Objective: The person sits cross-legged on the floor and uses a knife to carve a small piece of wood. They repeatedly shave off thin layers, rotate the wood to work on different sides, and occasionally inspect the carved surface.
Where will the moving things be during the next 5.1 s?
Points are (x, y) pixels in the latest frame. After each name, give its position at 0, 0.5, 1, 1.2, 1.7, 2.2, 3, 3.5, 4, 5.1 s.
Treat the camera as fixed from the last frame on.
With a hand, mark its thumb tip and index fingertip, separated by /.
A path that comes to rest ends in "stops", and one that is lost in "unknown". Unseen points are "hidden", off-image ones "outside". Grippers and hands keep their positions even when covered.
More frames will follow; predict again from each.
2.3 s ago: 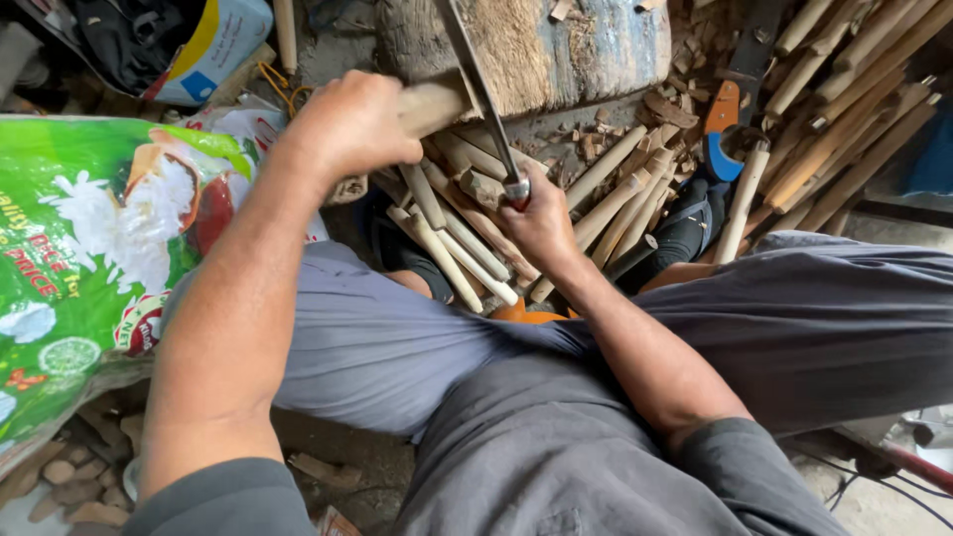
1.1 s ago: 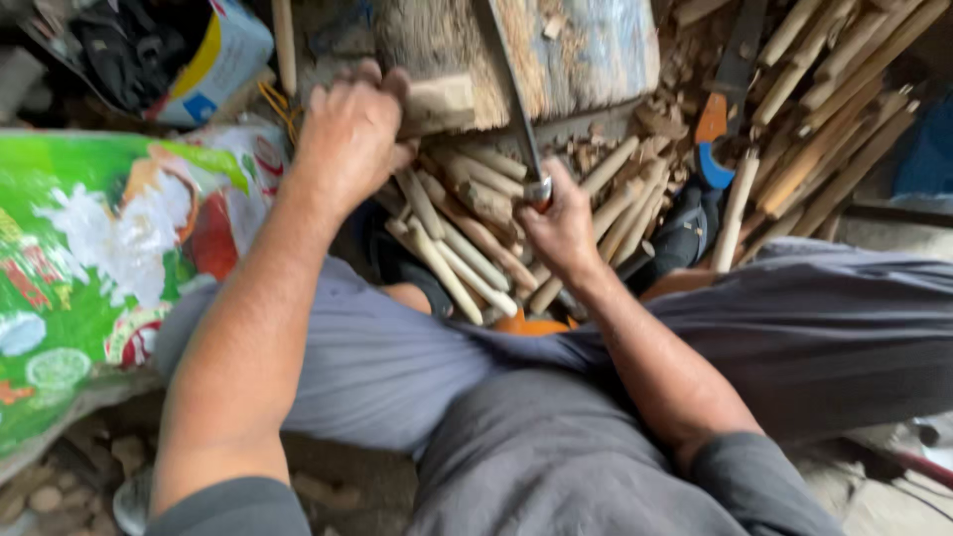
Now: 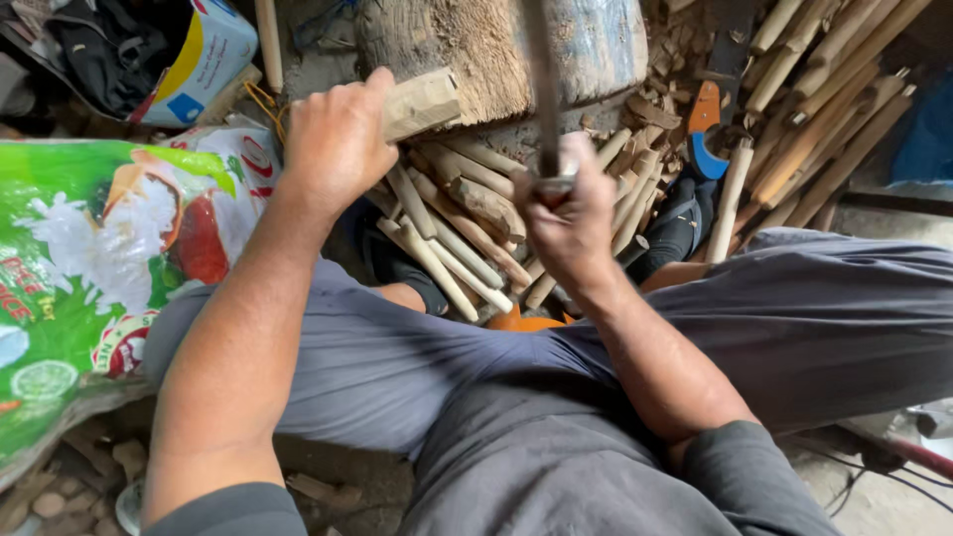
large knife with orange handle: (545, 89) (576, 93) (632, 97) (468, 111) (490, 93) (483, 101) (618, 74) (498, 87) (512, 92) (469, 92)
left hand: (380, 127)/(376, 84) (376, 123)/(374, 88) (375, 124)/(375, 93) (371, 111)/(376, 81) (382, 137)/(384, 90) (387, 133)/(384, 112) (384, 128)/(385, 100) (366, 105)/(371, 81) (371, 123)/(377, 90) (373, 126)/(376, 79)
right hand: (528, 164)/(538, 151) (531, 170)/(546, 167) (543, 161)/(555, 173) (491, 197)/(495, 178) (503, 201)/(506, 180) (503, 185)/(509, 176) (545, 160)/(558, 170) (518, 182)/(532, 187) (523, 186)/(533, 182) (498, 208)/(508, 191)

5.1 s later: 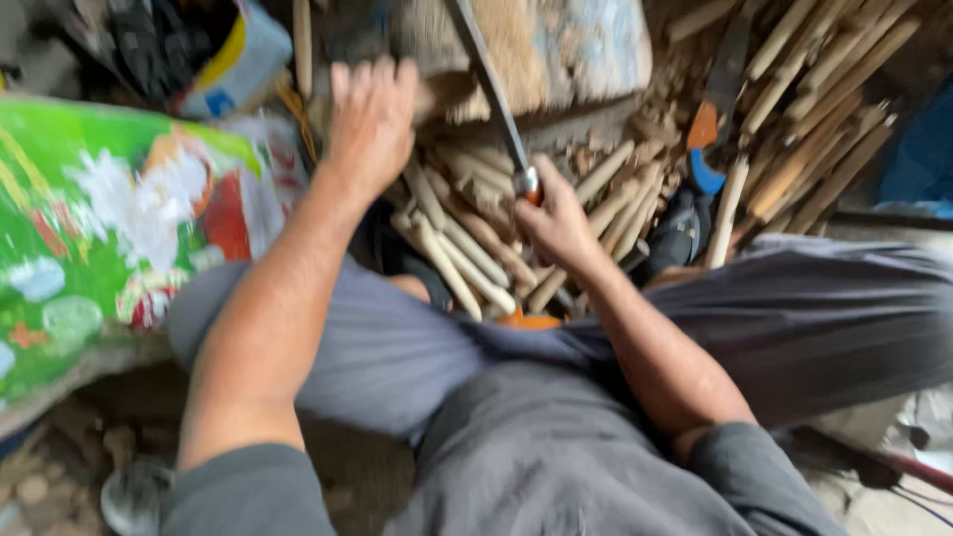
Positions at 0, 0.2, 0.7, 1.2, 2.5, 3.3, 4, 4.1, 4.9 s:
faceted wooden handle blank: (393, 104) (394, 117) (404, 106) (399, 111) (404, 95) (397, 109) (398, 105) (402, 103) (399, 81)
large knife with orange handle: (494, 95) (486, 106) (550, 102) outside (555, 93) (499, 92) (554, 96) (640, 97) (510, 90)
left hand: (402, 123)/(410, 78) (405, 113)/(408, 89) (398, 113)/(411, 95) (404, 135)/(412, 101) (403, 120)/(413, 98) (407, 98)/(408, 79) (418, 132)/(415, 88) (417, 135)/(416, 82) (410, 122)/(424, 86)
right hand: (514, 206)/(525, 190) (514, 205)/(524, 194) (528, 179)/(531, 170) (690, 55)/(696, 69) (542, 171)/(547, 175) (518, 199)/(529, 190) (549, 191)/(561, 194) (556, 173)/(570, 178) (511, 207)/(516, 191)

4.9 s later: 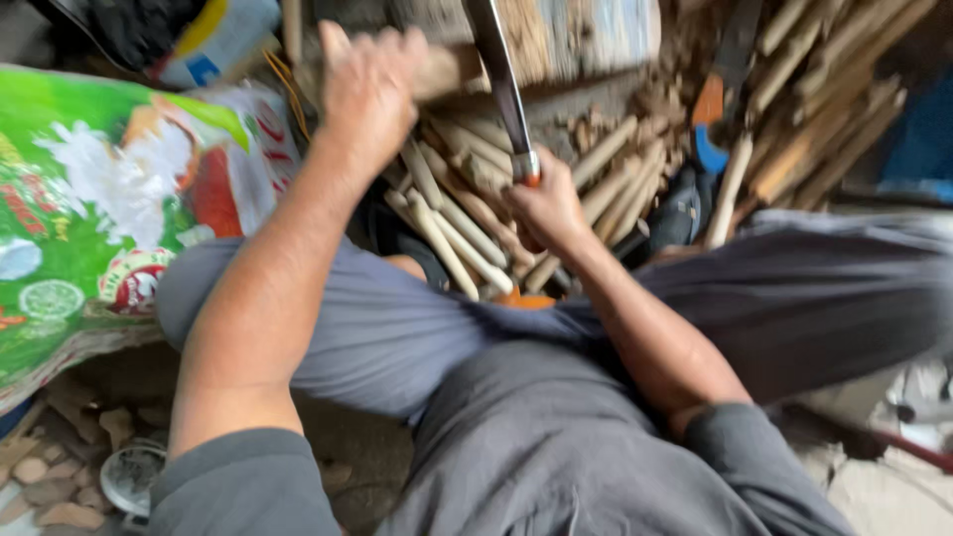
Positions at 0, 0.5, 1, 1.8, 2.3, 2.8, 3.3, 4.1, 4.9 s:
faceted wooden handle blank: (390, 74) (388, 109) (387, 111) (395, 104) (390, 96) (389, 99) (395, 102) (389, 84) (392, 103)
large knife with orange handle: (503, 82) (486, 99) (489, 96) (573, 91) (532, 109) (499, 101) (498, 106) (532, 102) (620, 77)
left hand: (403, 116)/(416, 79) (398, 109)/(413, 70) (408, 118)/(407, 59) (399, 107)/(403, 87) stops
right hand: (506, 200)/(511, 184) (511, 202)/(514, 187) (505, 206)/(509, 188) (532, 170)/(549, 175) (535, 177)/(532, 173) (512, 199)/(506, 163) (512, 203)/(516, 178) (532, 171)/(532, 171) (554, 155)/(570, 157)

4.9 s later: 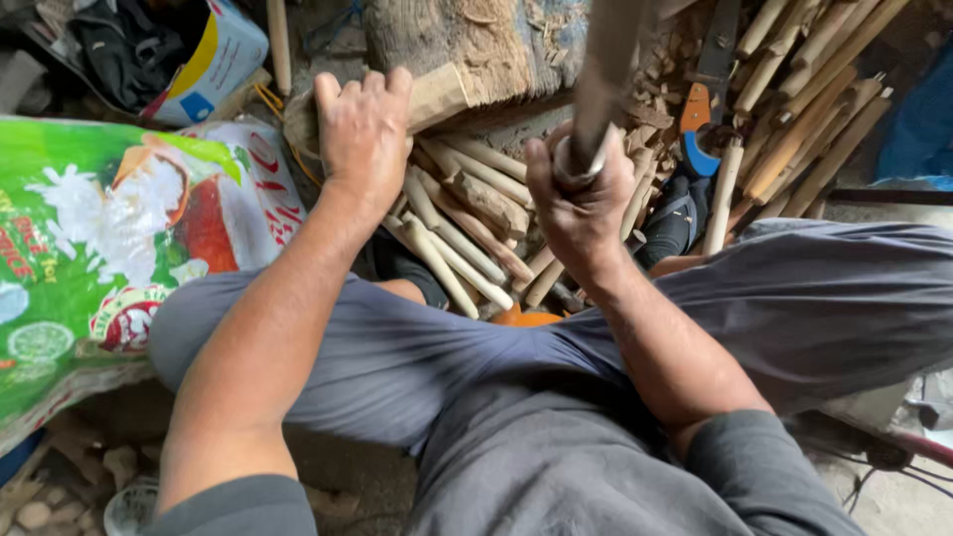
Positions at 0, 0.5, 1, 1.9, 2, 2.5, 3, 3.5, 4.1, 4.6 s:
faceted wooden handle blank: (375, 109) (389, 93) (418, 116) (431, 107) (435, 114) (443, 174) (454, 164) (448, 145) (446, 150) (443, 158)
large knife with orange handle: (603, 74) (481, 69) (480, 76) (480, 68) (478, 64) (478, 89) (491, 119) (552, 72) (471, 70) (472, 87)
left hand: (394, 124)/(392, 88) (421, 126)/(403, 65) (451, 150)/(430, 74) (443, 154)/(410, 59) (437, 152)/(414, 63) (417, 116)/(447, 125) (428, 110)/(448, 123) (422, 87)/(444, 97) (423, 82)/(441, 93) (422, 77)/(442, 89)
right hand: (540, 156)/(556, 157) (506, 197)/(507, 169) (505, 206)/(514, 194) (502, 186)/(509, 177) (507, 189)/(512, 177) (512, 183)/(517, 174) (507, 169)/(514, 167) (516, 167)/(531, 174) (508, 171)/(509, 159) (512, 175)/(509, 152)

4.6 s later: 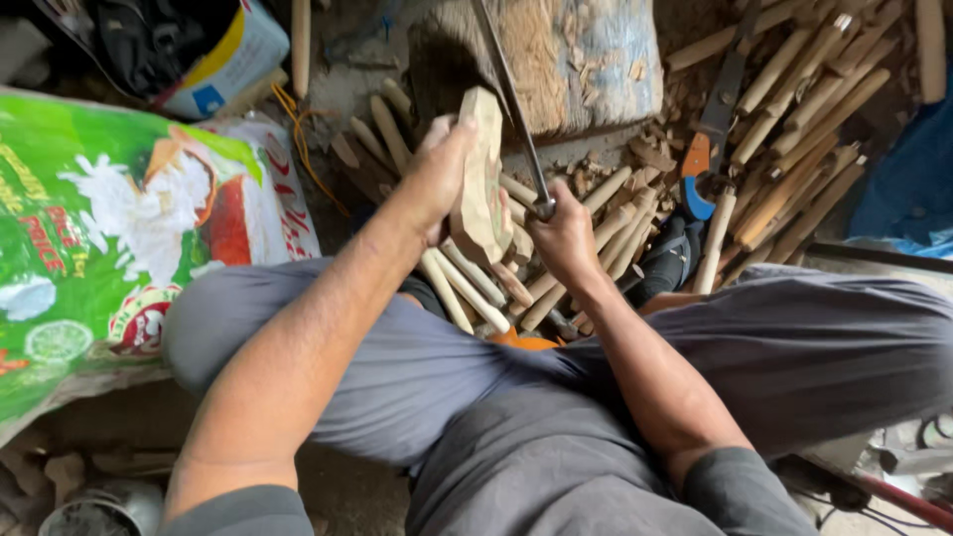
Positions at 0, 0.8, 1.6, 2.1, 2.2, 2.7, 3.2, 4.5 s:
faceted wooden handle blank: (479, 177) (468, 150) (505, 188) (485, 184) (485, 179) (498, 207) (504, 215) (407, 127)
large knife with orange handle: (515, 113) (547, 95) (437, 120) (437, 120) (437, 120) (437, 120) (437, 120) (543, 111)
left hand: (472, 99)/(486, 112) (492, 131)/(471, 97) (541, 241)/(514, 181) (542, 241)/(469, 176) (540, 236)/(475, 164) (524, 275)/(521, 193) (534, 260)/(494, 173) (425, 148)/(431, 114)
right hand: (537, 200)/(537, 178) (552, 184)/(570, 173) (515, 251)/(545, 158) (491, 257)/(499, 192) (480, 277)/(493, 206) (491, 283)/(513, 215) (513, 310)/(503, 208) (535, 221)/(553, 220)

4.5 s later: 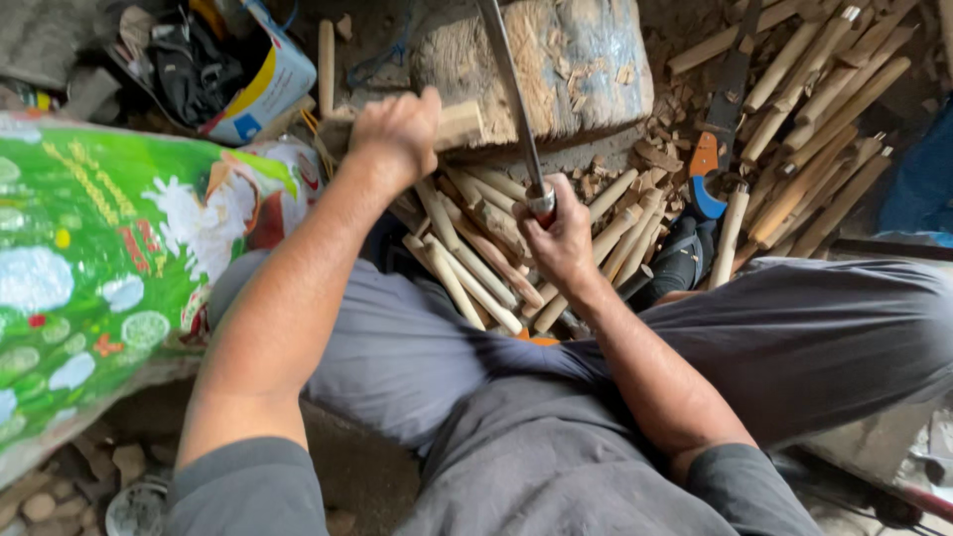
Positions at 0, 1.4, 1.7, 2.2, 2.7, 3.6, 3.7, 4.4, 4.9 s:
faceted wooden handle blank: (399, 131) (395, 121) (403, 118) (402, 120) (403, 120) (403, 121) (403, 113) (401, 107) (397, 129)
large knife with orange handle: (517, 107) (493, 112) (508, 113) (514, 100) (534, 109) (543, 112) (622, 102) (503, 105) (489, 114)
left hand: (416, 149)/(420, 118) (419, 127)/(424, 115) (415, 121)/(418, 88) (416, 114)/(424, 97) (419, 124)/(427, 105) (422, 126)/(431, 105) (419, 126)/(428, 103) (423, 125)/(429, 112) (405, 141)/(413, 115)
right hand: (518, 209)/(534, 208) (506, 211)/(512, 196) (513, 206)/(522, 193) (518, 196)/(529, 191) (527, 202)/(541, 201) (536, 193)/(547, 190) (542, 183)/(553, 183) (519, 221)/(517, 195) (511, 218)/(517, 213)

